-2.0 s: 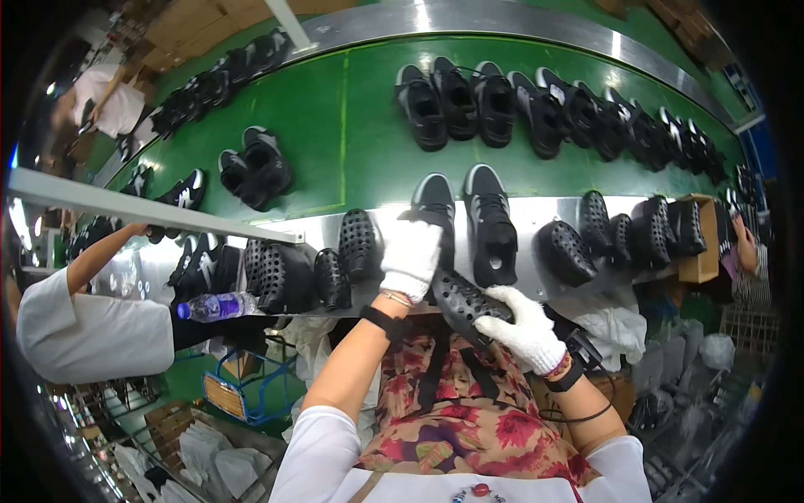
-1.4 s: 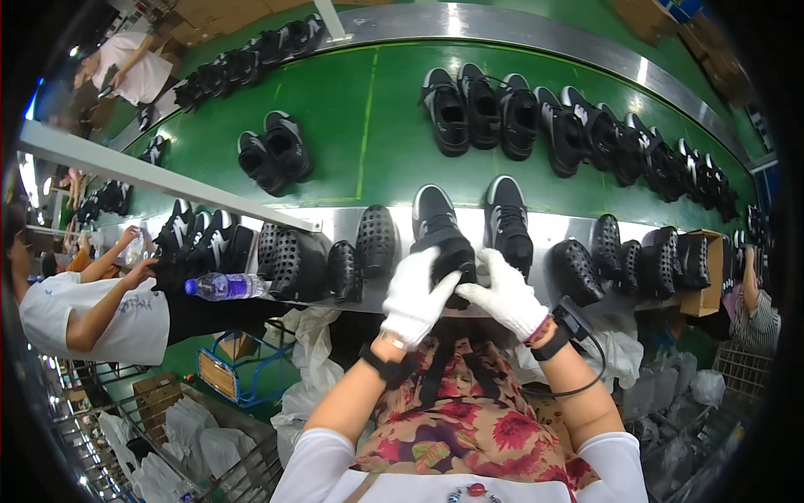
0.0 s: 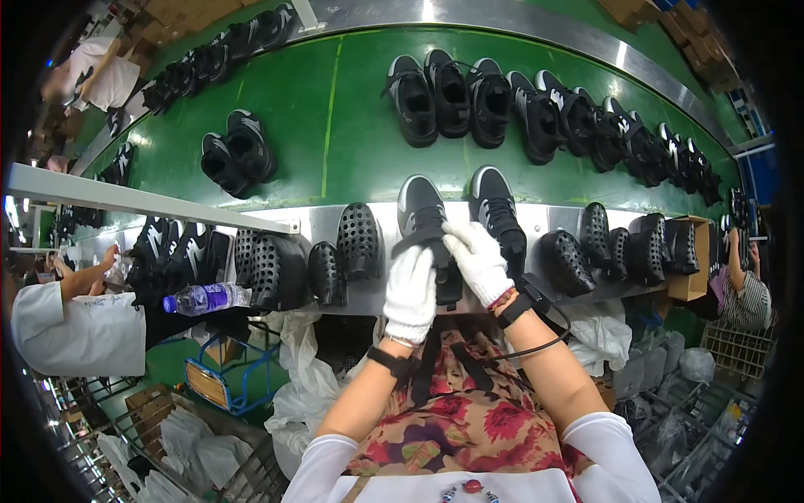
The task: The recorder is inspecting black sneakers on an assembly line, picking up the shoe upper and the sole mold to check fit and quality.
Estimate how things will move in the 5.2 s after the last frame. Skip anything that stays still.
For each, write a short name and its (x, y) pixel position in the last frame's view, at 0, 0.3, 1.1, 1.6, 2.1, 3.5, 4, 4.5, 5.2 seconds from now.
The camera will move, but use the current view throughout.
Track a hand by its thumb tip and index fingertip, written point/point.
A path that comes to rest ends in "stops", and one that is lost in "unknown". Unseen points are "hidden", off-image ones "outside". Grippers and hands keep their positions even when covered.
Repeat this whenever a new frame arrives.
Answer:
black sneaker with grey toe: (425, 233) (425, 238) (418, 198) (281, 158) stops
black sneaker with grey toe: (498, 216) (498, 216) (483, 216) (321, 134) stops
black sneaker with grey toe: (412, 101) (412, 101) (412, 101) (412, 101) (430, 97) (437, 204) stops
black sneaker with grey toe: (448, 93) (448, 93) (448, 93) (448, 93) (473, 111) (504, 234) (525, 227) (491, 224) (487, 223)
black perforated shoe insert: (567, 260) (567, 260) (567, 260) (567, 260) (567, 260) (562, 253) (512, 289) (524, 305) hidden
left hand: (428, 275)/(423, 250) (414, 273)/(395, 250) (400, 221)/(381, 212) (284, 153)/(270, 149) (468, 148)/(456, 138) (500, 297)/(500, 269) (526, 296)/(526, 276) (492, 257)/(495, 242) (504, 221)/(494, 227)
right hand: (449, 240)/(447, 228) (446, 243)/(443, 231) (503, 226)/(507, 211) (378, 116)/(383, 105) (491, 147)/(492, 143) (574, 293)/(572, 285) (527, 340)/(547, 303) (527, 334)/(544, 312) (490, 263)/(505, 246)

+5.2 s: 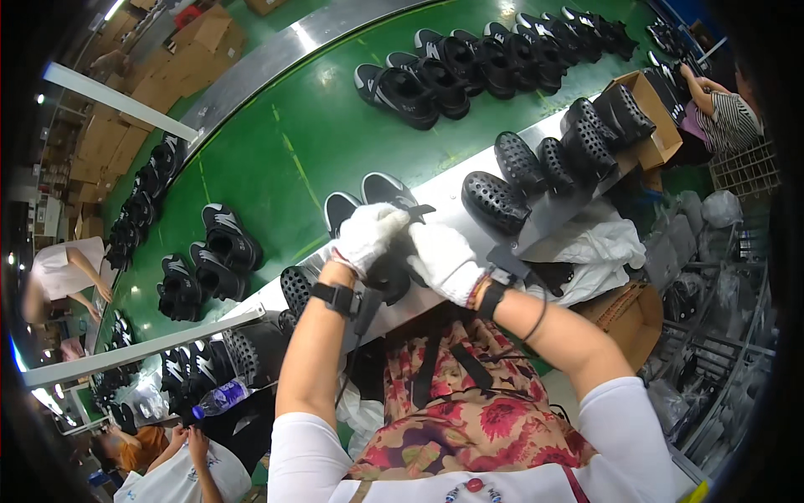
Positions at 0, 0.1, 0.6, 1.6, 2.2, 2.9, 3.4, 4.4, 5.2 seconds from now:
black sneaker with grey toe: (340, 216) (340, 216) (340, 216) (340, 216) (340, 216) (340, 216) (340, 216) (340, 216) (317, 256)
black sneaker with grey toe: (392, 226) (394, 224) (398, 218) (399, 227) (400, 226) (406, 215) (388, 224) (395, 215) (395, 215)
black perforated shoe insert: (298, 289) (298, 289) (298, 289) (298, 289) (298, 289) (298, 289) (298, 289) (352, 300) hidden
left hand: (402, 217)/(400, 226) (396, 230)/(387, 224) (408, 245)/(362, 223) (392, 248)/(383, 232) (394, 242)/(383, 232) (415, 241)/(406, 246) (366, 277)/(351, 265) (335, 316)/(336, 306) (372, 266)/(366, 250)
right hand: (412, 260)/(418, 236) (407, 266)/(418, 234) (415, 237)/(425, 219) (414, 203)/(409, 200) (427, 233)/(427, 219) (427, 232)/(426, 206) (406, 233)/(397, 217) (376, 332)/(376, 282) (366, 288)/(379, 259)

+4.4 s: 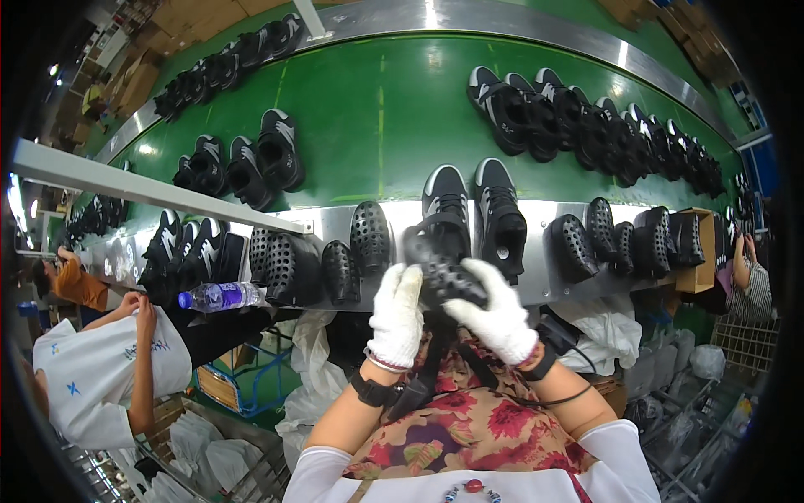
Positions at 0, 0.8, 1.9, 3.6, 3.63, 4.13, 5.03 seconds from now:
black sneaker with grey toe: (445, 207) (438, 210) (435, 219) (370, 138) (358, 134) (334, 138) (334, 138)
black sneaker with grey toe: (500, 216) (500, 216) (500, 216) (412, 133) (403, 125) (387, 126) (387, 126)
black sneaker with grey toe: (498, 111) (498, 111) (498, 111) (498, 111) (498, 111) (460, 108) (481, 213)
black sneaker with grey toe: (533, 116) (533, 116) (533, 116) (533, 116) (533, 116) (500, 122) (516, 229)
left hand: (413, 274)/(415, 265) (452, 244)/(454, 227) (443, 249)/(432, 220) (365, 148)/(349, 150) (356, 147)/(340, 149) (494, 157)/(484, 142) (505, 300)/(514, 276)
right hand: (451, 308)/(469, 262) (446, 262)/(469, 242) (461, 228)/(459, 214) (428, 143)/(433, 136) (427, 136)/(431, 129) (510, 155)/(513, 154) (579, 281)/(575, 271)

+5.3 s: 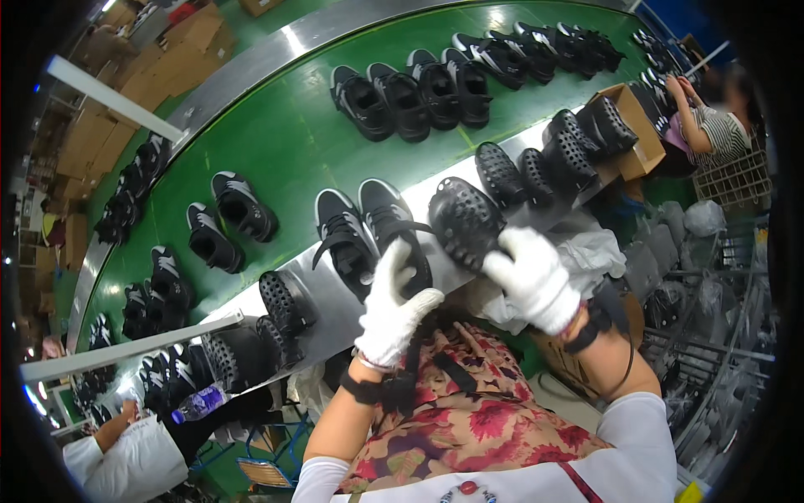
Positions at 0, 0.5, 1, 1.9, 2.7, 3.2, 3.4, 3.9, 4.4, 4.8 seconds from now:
black sneaker with grey toe: (393, 229) (393, 229) (387, 218) (386, 214) (393, 233) (392, 234) (393, 234) (388, 229) (395, 231) (385, 226)
black perforated shoe insert: (466, 223) (414, 285) (452, 283) hidden hidden hidden hidden hidden hidden hidden
left hand: (438, 294)/(402, 247) (408, 284)/(406, 265) (395, 252)/(391, 233) (401, 243)/(366, 225) (386, 259)/(393, 243) (380, 264)/(385, 245) (378, 261)/(383, 246) (388, 258)/(357, 230) (369, 280)/(356, 262) (283, 307)/(269, 306)
right hand: (497, 269)/(496, 263) (432, 327)/(442, 278) (470, 302)/(476, 281) (407, 242)/(418, 229) (425, 248)/(425, 233) (421, 228)/(419, 219) (421, 229)/(417, 224) (414, 257)/(423, 239) (417, 239)/(408, 221) (303, 327)/(301, 305)

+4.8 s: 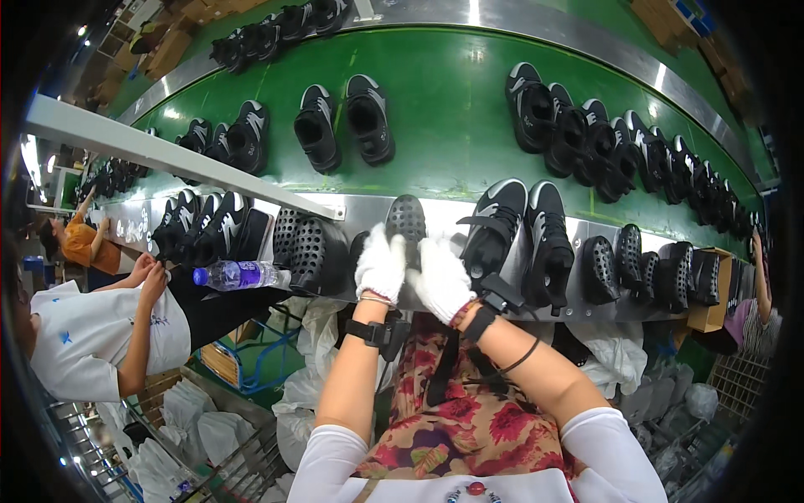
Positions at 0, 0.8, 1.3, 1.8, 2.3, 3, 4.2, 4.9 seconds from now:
black sneaker with grey toe: (492, 229) (492, 229) (498, 225) (480, 225) (474, 225) (480, 238) (421, 139) (372, 126)
black sneaker with grey toe: (548, 243) (548, 243) (548, 243) (548, 243) (548, 243) (548, 243) (463, 149) (424, 121)
black sneaker with grey toe: (529, 107) (529, 107) (529, 107) (529, 107) (529, 107) (529, 107) (529, 107) (485, 116)
black sneaker with grey toe: (564, 130) (564, 130) (564, 130) (564, 130) (564, 130) (564, 130) (564, 130) (519, 143)
black perforated shoe insert: (406, 229) (501, 266) (525, 312) hidden hidden hidden hidden hidden
left hand: (399, 237)/(379, 225) (443, 266)/(443, 254) (492, 263)/(499, 241) (486, 258)/(492, 238) (475, 252)/(452, 238) (459, 279)/(447, 256) (411, 148)/(394, 132) (507, 171)/(497, 156)
right hand: (411, 269)/(423, 247) (506, 294)/(523, 255) (538, 321)/(548, 299) (488, 273)/(507, 253) (489, 253)/(502, 247) (495, 244)/(491, 233) (478, 158)/(484, 153) (524, 188)/(530, 183)

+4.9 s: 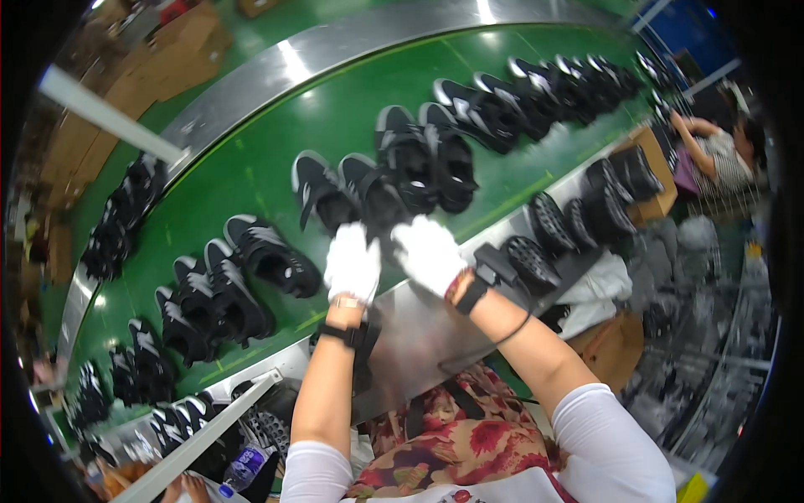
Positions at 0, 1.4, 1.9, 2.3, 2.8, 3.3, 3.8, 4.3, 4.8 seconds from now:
black sneaker with grey toe: (327, 197) (403, 302) stops
black sneaker with grey toe: (374, 201) (478, 290) (446, 270) (463, 269) (453, 265) (457, 286) (448, 286) (447, 284) (459, 286)
black perforated shoe insert: (530, 264) (485, 354) (511, 347) hidden hidden hidden hidden hidden hidden
left hand: (379, 243)/(362, 230) (491, 347)/(471, 324) (453, 302)/(446, 283) (476, 296)/(473, 280) (466, 288)/(430, 267) (454, 312)/(463, 297) (445, 314)/(447, 301) (348, 380)/(329, 370) (320, 364)/(300, 363)
right hand: (405, 249)/(407, 239) (504, 384)/(509, 349) (531, 359)/(530, 336) (480, 306)/(486, 296) (470, 286)/(476, 275) (494, 266)/(489, 261) (477, 305)/(477, 300) (461, 326)/(453, 312) (370, 386)/(355, 374)

